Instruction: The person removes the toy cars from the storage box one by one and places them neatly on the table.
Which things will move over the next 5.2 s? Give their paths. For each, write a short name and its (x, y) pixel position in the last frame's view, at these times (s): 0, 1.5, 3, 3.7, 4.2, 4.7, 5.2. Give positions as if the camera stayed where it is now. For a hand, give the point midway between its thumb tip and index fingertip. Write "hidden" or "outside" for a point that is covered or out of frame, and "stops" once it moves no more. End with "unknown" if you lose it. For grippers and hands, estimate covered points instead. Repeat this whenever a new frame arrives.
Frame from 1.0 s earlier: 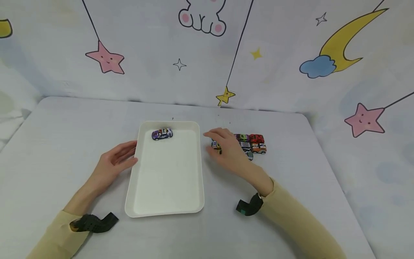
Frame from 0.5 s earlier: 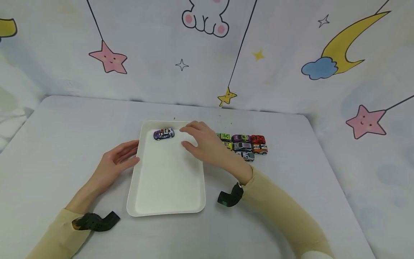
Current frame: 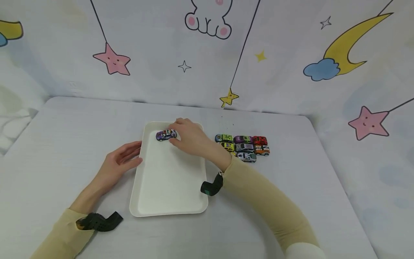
purple and white toy car: (166, 135) (170, 142) (203, 147) (233, 153) (252, 155) (261, 157) (264, 157)
right hand: (169, 135) (172, 142) (206, 149) (238, 155) (258, 157) (267, 157) (269, 157)

